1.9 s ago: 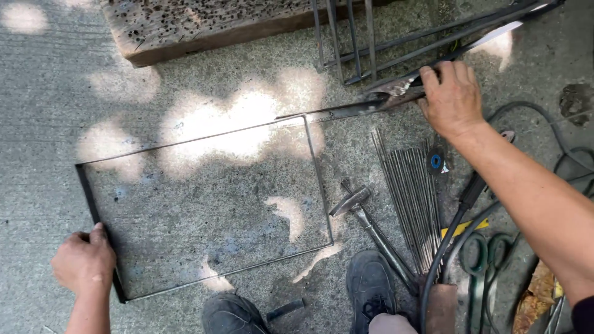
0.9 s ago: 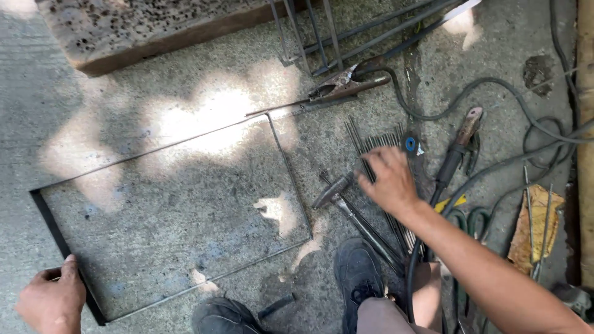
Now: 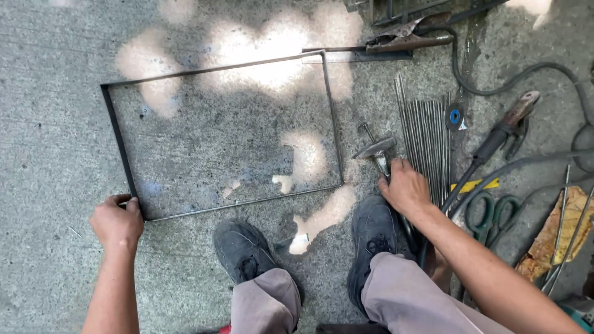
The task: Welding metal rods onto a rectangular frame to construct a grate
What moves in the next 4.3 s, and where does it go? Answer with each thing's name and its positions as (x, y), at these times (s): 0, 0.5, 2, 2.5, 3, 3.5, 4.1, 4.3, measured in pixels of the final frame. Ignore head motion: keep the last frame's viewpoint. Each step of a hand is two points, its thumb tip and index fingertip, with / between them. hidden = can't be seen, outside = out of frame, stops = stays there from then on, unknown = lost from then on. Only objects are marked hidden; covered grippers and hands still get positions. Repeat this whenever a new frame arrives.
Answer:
rectangular metal frame: (227, 135) (241, 141) stops
metal-handled hammer: (392, 186) (413, 185) (419, 186) stops
small flat metal spacer strip: (291, 243) (291, 243) (291, 243) (313, 254) (317, 237) (317, 166) (329, 171) (324, 175)
thin metal rod: (381, 156) (381, 156) (368, 184) (382, 125) (389, 142) (406, 137) (325, 134) (318, 132)
left hand: (131, 203)/(127, 201) (291, 255)/(287, 238) (191, 243)/(175, 239) (303, 251)/(301, 249) (314, 248)/(318, 239) (302, 162)/(294, 167) (320, 172)/(317, 168) (310, 169)/(306, 166)
right hand: (385, 177)/(399, 164) (405, 171)/(420, 164) (391, 189)/(404, 182) (387, 147)/(391, 145) (374, 157)/(374, 158) (394, 154)/(395, 154) (314, 151)/(315, 148) (312, 149)/(310, 146)

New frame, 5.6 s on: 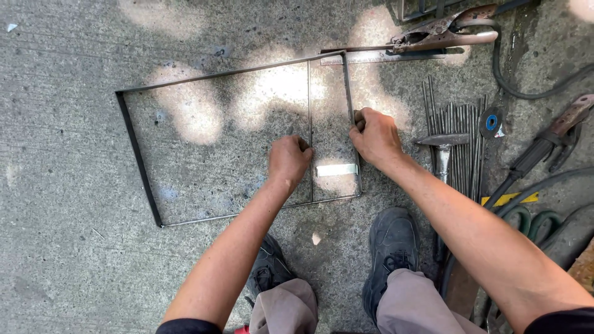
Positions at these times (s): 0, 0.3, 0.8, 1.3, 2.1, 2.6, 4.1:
rectangular metal frame: (246, 141) (246, 142) (274, 131) (281, 124) stops
small flat metal spacer strip: (336, 170) (336, 170) (336, 170) (343, 170) (355, 157) (365, 154) (369, 153)
thin metal rod: (310, 133) (313, 135) (317, 130) (321, 131) (334, 126) (340, 122) (345, 120)
left hand: (311, 153)/(308, 153) (315, 156)/(312, 156) (319, 157)/(317, 156) (322, 155)/(318, 154) (334, 149)/(333, 149) (341, 145)/(340, 150) (345, 146)/(341, 152)
right hand: (352, 131)/(354, 125) (354, 133)/(356, 127) (383, 130)/(386, 125) (353, 170)/(357, 152) (367, 162)/(385, 146) (383, 162)/(390, 165) (387, 165)/(391, 164)

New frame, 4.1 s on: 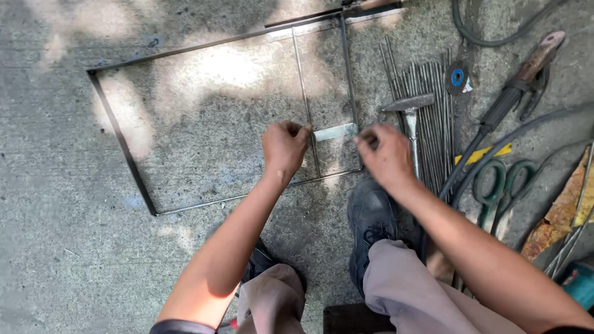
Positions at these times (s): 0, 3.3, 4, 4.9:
small flat metal spacer strip: (335, 133) (325, 125) stops
welding electrode holder: (521, 83) (521, 83) (495, 75) (524, 178)
left hand: (310, 130)/(307, 137) (303, 191)/(315, 164) (297, 189)/(307, 161) (456, 246)/(437, 194)

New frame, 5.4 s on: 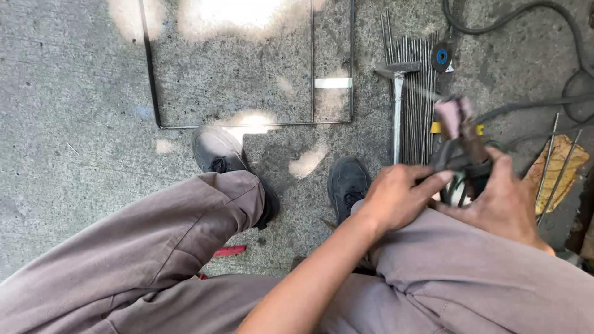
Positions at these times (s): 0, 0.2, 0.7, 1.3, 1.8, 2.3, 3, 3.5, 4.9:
small flat metal spacer strip: (333, 83) (333, 83) (333, 83) (333, 83) (333, 83) (333, 83) (333, 83) (331, 86) (304, 59)
welding electrode holder: (471, 148) (418, 179) (406, 185) (404, 188) (403, 188) (403, 186) (513, 140) (536, 108) (554, 92)
left hand: (445, 178)/(436, 177) (397, 193)/(391, 198) (381, 198)/(375, 210) (379, 199)/(375, 211) (378, 199)/(374, 211) (377, 197)/(375, 208) (352, 156)/(347, 165) (313, 91)/(300, 99) (401, 135)/(386, 137)
right hand: (444, 204)/(492, 149) (447, 197)/(441, 174) (421, 195)/(420, 185) (417, 204)/(418, 187) (417, 203)/(416, 186) (409, 206)/(415, 184) (457, 173)/(521, 149) (489, 138)/(525, 126) (503, 129)/(536, 116)

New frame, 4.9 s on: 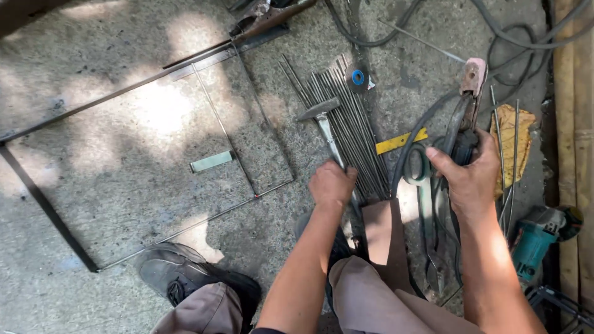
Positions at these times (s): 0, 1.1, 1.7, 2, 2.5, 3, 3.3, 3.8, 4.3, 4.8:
metal-handled hammer: (339, 162) (397, 224) stops
thin metal rod: hidden hidden (331, 146) (302, 137) (199, 173) (204, 143) stops
welding electrode holder: (465, 119) (481, 125) (445, 128) (446, 129) (383, 147) (368, 140) (365, 141) (357, 148) (356, 146) (360, 140)
left hand: (348, 170)/(335, 174) (340, 162)/(335, 165) (343, 157)/(332, 146) (296, 153)/(297, 146) (198, 185)/(205, 183) (202, 156)/(207, 154) (210, 155)/(211, 154) (213, 156)/(213, 157) (219, 163)/(216, 169) (224, 186)/(221, 191)
right hand: (434, 156)/(460, 132) (442, 166)/(470, 139) (412, 170)/(439, 137) (408, 172)/(432, 145) (374, 204)/(387, 151) (361, 192)/(375, 145) (358, 192)/(370, 144) (352, 197)/(361, 150) (353, 197)/(360, 151) (356, 193)/(365, 148)

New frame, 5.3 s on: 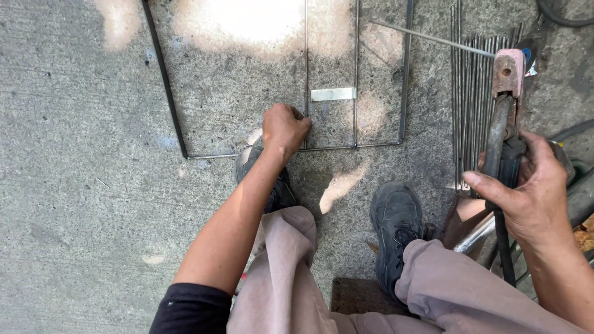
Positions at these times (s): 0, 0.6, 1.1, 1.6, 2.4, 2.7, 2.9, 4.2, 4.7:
thin metal rod: (306, 70) (308, 69) (307, 68) (307, 68) (306, 68) (307, 68) (306, 69) (301, 78) (299, 81)
welding electrode holder: (507, 124) (506, 126) (505, 124) (504, 126) (503, 126) (502, 127) (502, 129) (500, 131) (495, 133)
left hand: (303, 125)/(302, 125) (308, 123)/(304, 123) (306, 122)/(301, 124) (310, 122)/(308, 123) (310, 120)/(307, 119) (313, 121)/(307, 121) (318, 105)/(303, 104) (338, 43)/(303, 44) (285, 16)/outside
right hand: (473, 181)/(504, 132) (474, 183)/(503, 136) (474, 183)/(502, 135) (474, 184)/(502, 135) (473, 183)/(501, 133) (472, 185)/(501, 136) (472, 186)/(500, 137) (473, 187)/(490, 148) (470, 190)/(485, 151)

